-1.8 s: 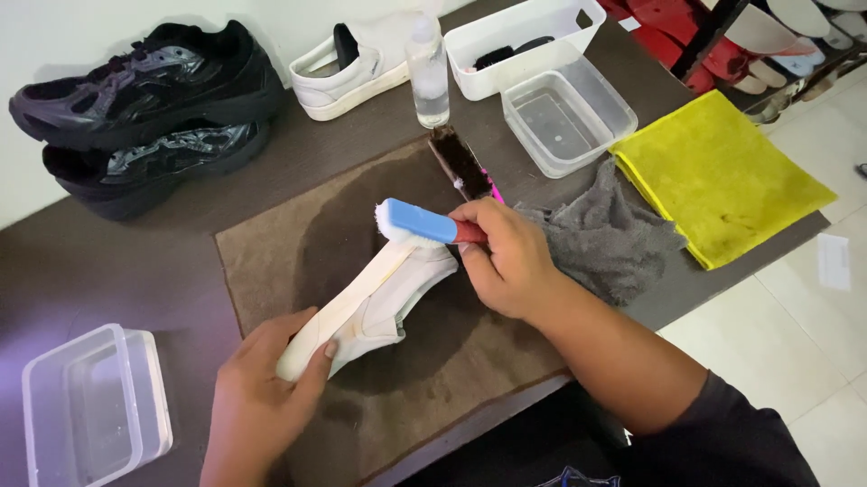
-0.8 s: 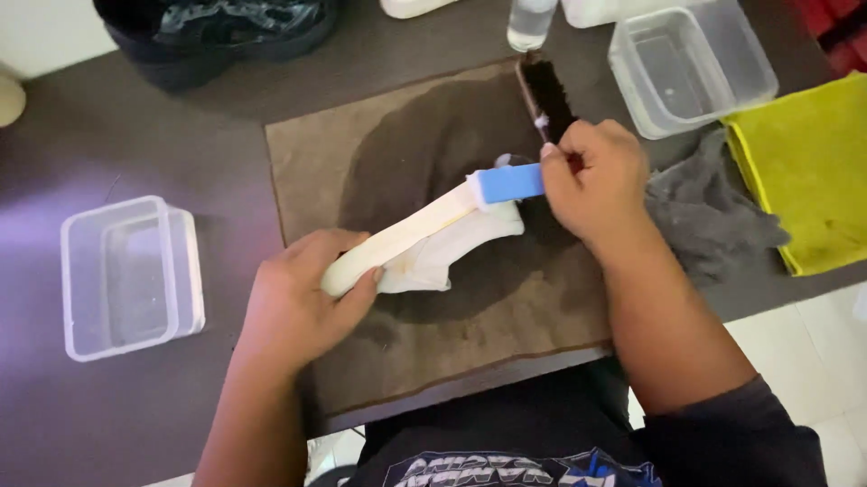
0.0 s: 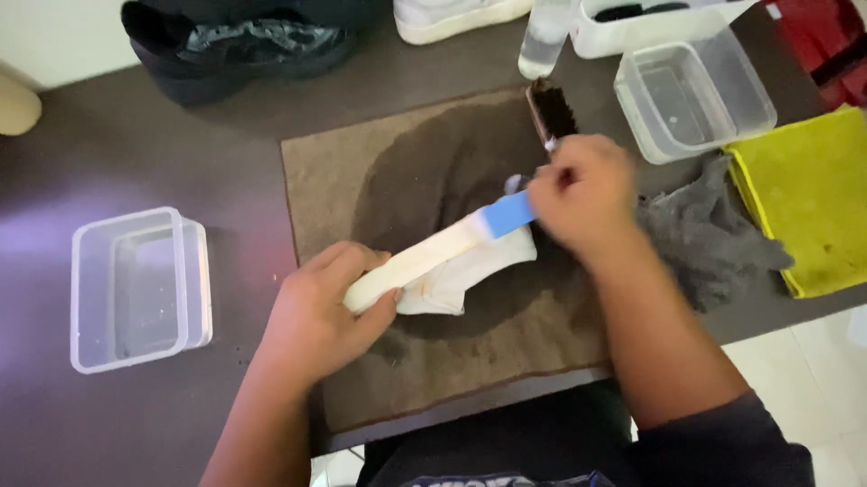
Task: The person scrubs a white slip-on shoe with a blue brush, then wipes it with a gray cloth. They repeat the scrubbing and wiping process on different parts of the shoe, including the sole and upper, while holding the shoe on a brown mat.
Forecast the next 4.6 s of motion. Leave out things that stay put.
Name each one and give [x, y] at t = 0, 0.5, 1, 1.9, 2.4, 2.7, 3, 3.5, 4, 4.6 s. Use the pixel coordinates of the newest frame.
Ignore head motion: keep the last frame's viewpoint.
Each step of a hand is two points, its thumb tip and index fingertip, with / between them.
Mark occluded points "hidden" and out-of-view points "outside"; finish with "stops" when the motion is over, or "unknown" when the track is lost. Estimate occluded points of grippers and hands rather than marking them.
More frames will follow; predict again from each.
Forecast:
blue brush with red handle: [519, 210] [478, 245] [518, 209] [532, 184] [466, 243] [528, 189] [544, 177] [498, 206] [477, 229] [523, 190]
right hand: [540, 167]/[562, 182] [496, 199]/[521, 215] [537, 166]/[556, 180] [560, 150]/[575, 165] [491, 193]/[509, 211] [543, 158]/[560, 172] [572, 144]/[588, 157] [525, 167]/[542, 181] [494, 187]/[515, 199] [553, 155]/[574, 169]

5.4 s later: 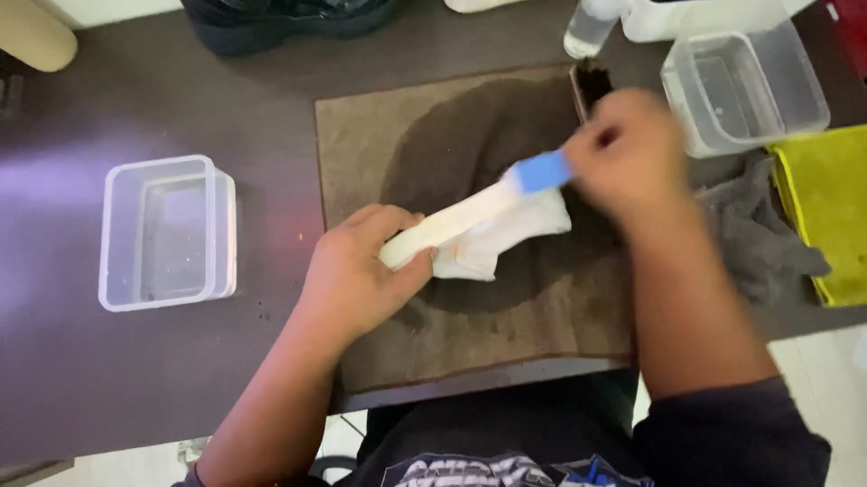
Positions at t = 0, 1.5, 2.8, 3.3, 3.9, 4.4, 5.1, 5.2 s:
blue brush with red handle: [551, 169] [535, 183] [550, 165] [480, 207] [550, 167] [561, 164] [531, 179] [553, 169]
right hand: [590, 131]/[605, 146] [559, 145]/[587, 160] [578, 128]/[601, 142] [505, 166]/[521, 176] [575, 134]/[590, 143] [587, 127]/[613, 142] [558, 143]/[577, 158] [579, 133]/[596, 141]

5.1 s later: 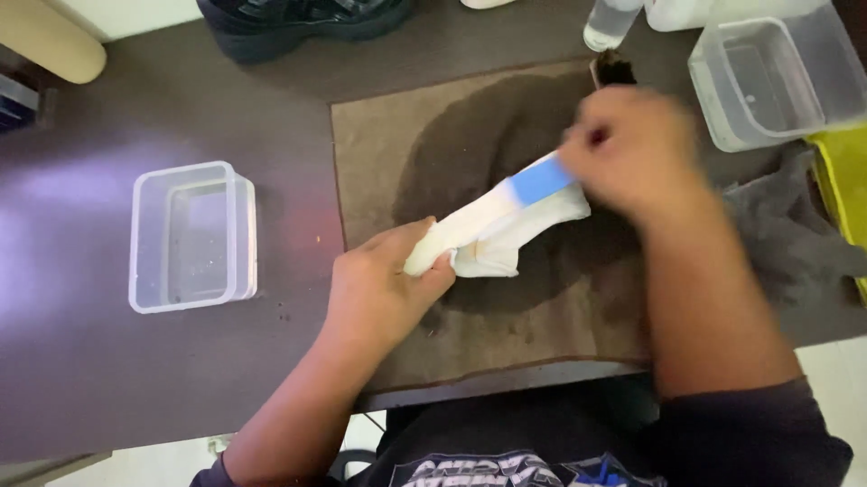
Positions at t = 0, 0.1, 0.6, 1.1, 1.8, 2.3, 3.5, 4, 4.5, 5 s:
blue brush with red handle: [550, 174] [574, 164] [499, 209] [481, 225] [547, 171] [482, 212] [484, 217] [490, 224] [537, 189] [584, 162]
right hand: [579, 137]/[599, 153] [601, 127]/[619, 134] [515, 163]/[544, 179] [500, 178]/[525, 187] [577, 128]/[600, 142] [504, 165]/[531, 173] [501, 170]/[527, 188] [506, 178]/[534, 187] [558, 145]/[574, 156] [609, 132]/[628, 133]

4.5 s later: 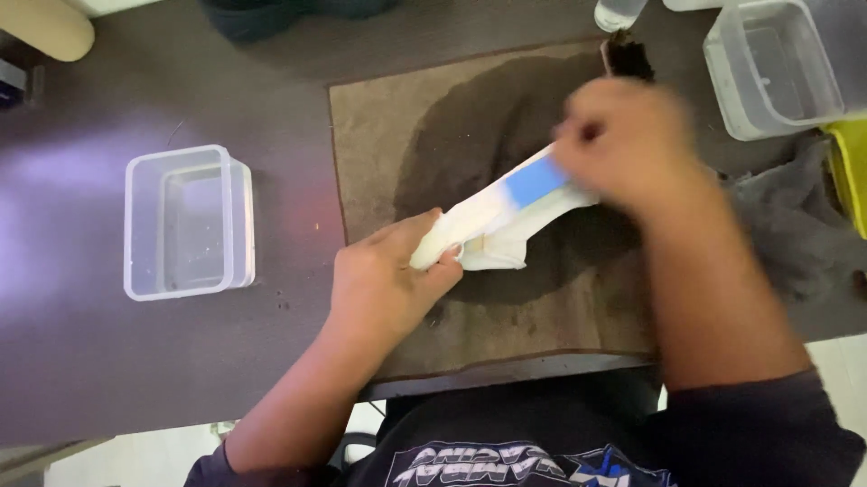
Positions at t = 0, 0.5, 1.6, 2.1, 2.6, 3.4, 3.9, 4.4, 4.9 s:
blue brush with red handle: [545, 176] [594, 148] [521, 185] [568, 143] [594, 135] [597, 135] [560, 157] [500, 198] [491, 209]
left hand: [446, 253]/[433, 215] [449, 256]/[439, 215] [452, 254]/[437, 216] [447, 255]/[437, 215] [450, 255]/[437, 210] [455, 249]/[438, 211] [450, 251]/[443, 216] [462, 246]/[444, 211] [457, 249]/[440, 212]
right hand: [568, 130]/[585, 141] [622, 116]/[642, 117] [538, 137]/[564, 147] [601, 100]/[625, 113] [628, 98]/[650, 108] [630, 85]/[658, 107] [593, 111]/[617, 127] [520, 150]/[541, 164] [499, 165]/[536, 175]

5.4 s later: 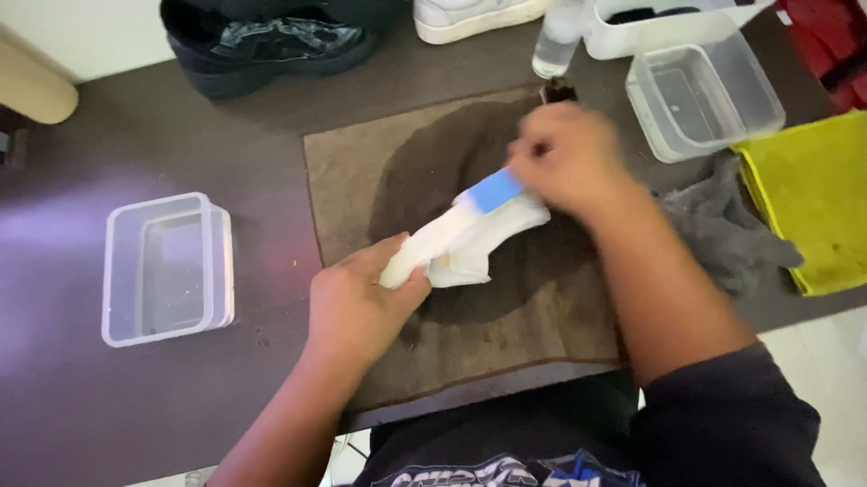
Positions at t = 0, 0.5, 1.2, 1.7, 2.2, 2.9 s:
white slip-on shoe: [465, 237] [469, 232] [463, 241] [465, 236] [436, 208] [426, 200]
blue brush with red handle: [504, 185] [533, 166] [486, 204] [514, 176] [558, 121] [532, 169]
left hand: [419, 269]/[401, 237] [422, 269]/[403, 238] [413, 275]/[403, 239] [413, 273]/[404, 236] [385, 257]/[371, 225] [374, 248]/[368, 221]
right hand: [514, 147]/[540, 158] [552, 127]/[583, 141] [505, 163]/[520, 173] [531, 139]/[539, 153] [585, 153]/[590, 149] [540, 213]/[541, 193]

